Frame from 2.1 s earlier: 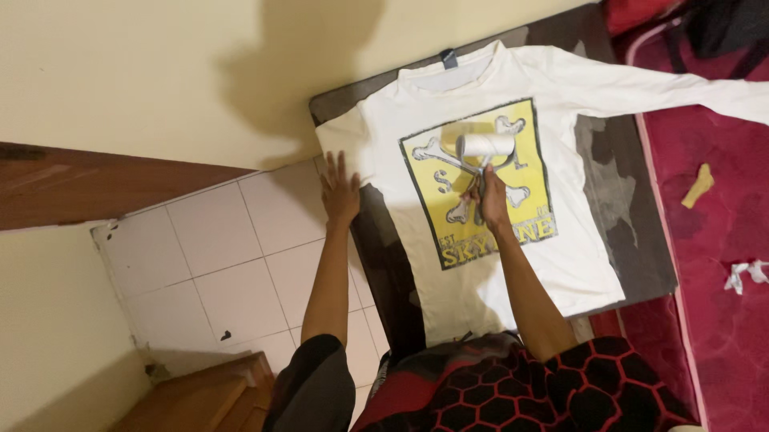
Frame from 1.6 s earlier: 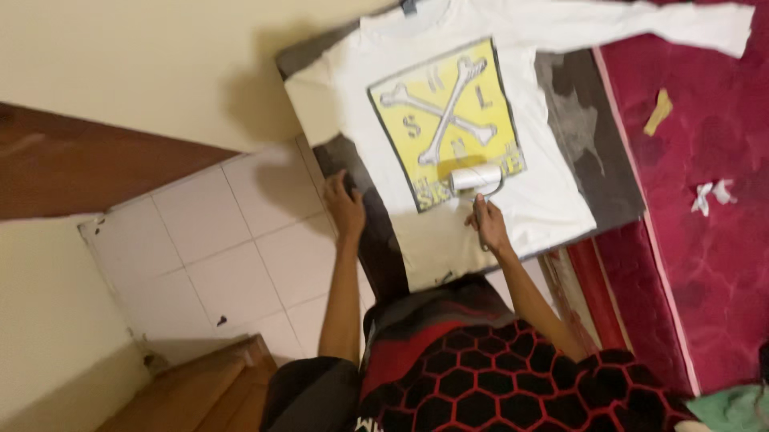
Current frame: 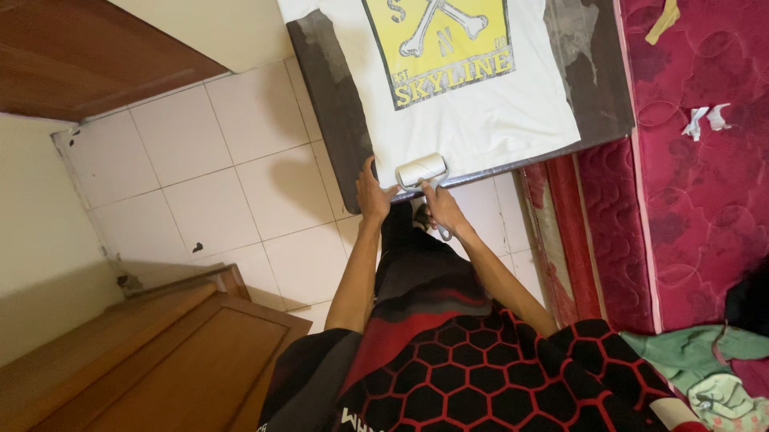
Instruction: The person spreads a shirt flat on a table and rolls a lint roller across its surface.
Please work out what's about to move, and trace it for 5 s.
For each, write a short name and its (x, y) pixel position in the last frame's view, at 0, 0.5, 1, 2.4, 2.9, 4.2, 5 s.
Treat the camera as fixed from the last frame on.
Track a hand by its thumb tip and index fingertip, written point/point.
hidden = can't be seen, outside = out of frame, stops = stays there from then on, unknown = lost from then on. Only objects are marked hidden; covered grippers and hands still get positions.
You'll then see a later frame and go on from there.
lint roller with grey handle: (424, 180) (420, 166) (424, 177) (413, 157) (408, 137) (399, 96) (399, 81)
left hand: (400, 189)/(373, 157) (404, 191)/(376, 158) (396, 188)/(373, 156) (399, 196)/(371, 163) (398, 175)/(365, 153) (407, 161)/(372, 116) (391, 111)/(364, 76)
right hand: (424, 183)/(428, 203) (420, 167)/(424, 194) (424, 180)/(427, 207) (415, 160)/(418, 189) (409, 138)/(411, 166) (399, 93)/(404, 123) (400, 77)/(402, 109)

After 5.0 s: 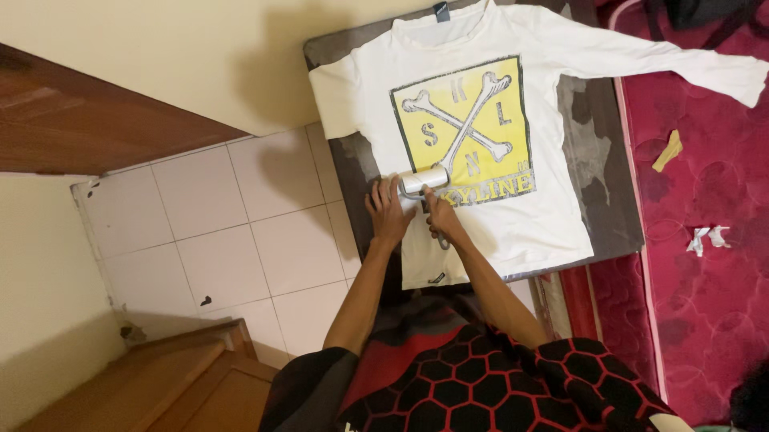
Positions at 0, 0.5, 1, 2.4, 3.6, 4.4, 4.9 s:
lint roller with grey handle: (427, 188) (424, 172) (412, 139) (389, 51) (436, 29) (604, 206) (614, 226)
left hand: (416, 210)/(394, 178) (420, 210)/(389, 168) (419, 214)/(388, 169) (406, 161)/(372, 114) (407, 160)/(372, 112) (392, 225)/(380, 213) (402, 272)/(392, 262)
right hand: (428, 187)/(427, 212) (425, 170)/(428, 200) (414, 139)/(415, 170) (390, 51)/(393, 83) (428, 43)/(436, 65) (579, 213)/(590, 206) (578, 241)/(595, 229)

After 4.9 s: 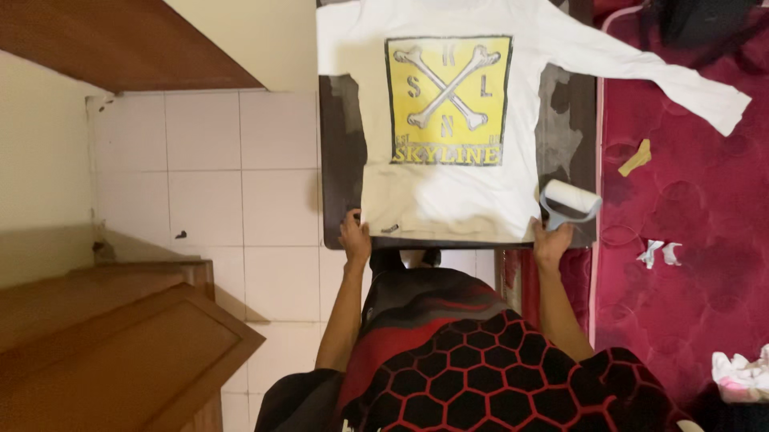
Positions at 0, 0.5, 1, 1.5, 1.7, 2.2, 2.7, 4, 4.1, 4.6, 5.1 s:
lint roller with grey handle: (568, 205) (588, 198) (597, 207) (456, 220) (417, 234) (384, 241) (381, 232) (383, 182) (384, 183) (382, 170) (384, 137)
white long-sleeve shirt with yellow print: (448, 110) (448, 105) (449, 105) (452, 116) (454, 122) (455, 137) (453, 144) (461, 135) (459, 118) stops
left hand: (366, 224)/(359, 212) (370, 229)/(358, 216) (370, 231)/(358, 224) (368, 228)/(366, 231) (369, 233)/(368, 237) (367, 236)/(367, 235) (367, 234)/(366, 234) (374, 242)/(368, 242) (376, 232)/(364, 230) (376, 215)/(362, 195) (378, 210)/(374, 155)
right hand: (534, 215)/(552, 207) (549, 212)/(566, 208) (566, 215)/(581, 213) (454, 229)/(453, 243) (413, 244)/(422, 256) (376, 248)/(387, 259) (373, 234)/(380, 257) (376, 184)/(378, 205) (378, 186)/(378, 207) (376, 173)/(378, 197) (377, 138)/(381, 162)

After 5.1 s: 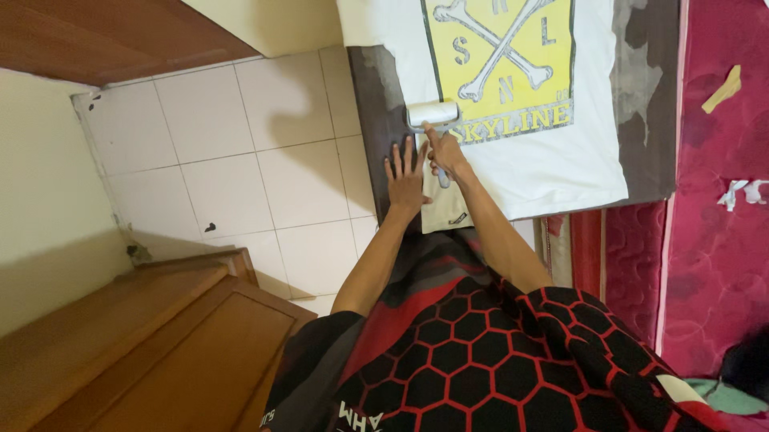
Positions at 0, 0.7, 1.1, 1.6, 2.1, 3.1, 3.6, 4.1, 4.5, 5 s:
lint roller with grey handle: (434, 121) (426, 78) (420, 57) (418, 26) outside outside (516, 95) (513, 197) (575, 211) (657, 166)
left hand: (430, 202)/(422, 143) (425, 146)/(417, 118) (426, 143)/(413, 82) (427, 97)/(404, 45) (434, 103)/(412, 48) (419, 96)/(405, 49) (421, 174)/(419, 152) (484, 210)/(474, 181) (548, 228)/(538, 199) (585, 211)/(587, 192)
right hand: (427, 124)/(431, 150) (417, 80)/(426, 111) (417, 60)/(421, 91) (415, 27)/(417, 61) outside/(413, 20) outside (513, 119)/(503, 118) (506, 228)/(504, 224) (568, 238)/(579, 232) (646, 189)/(660, 184)

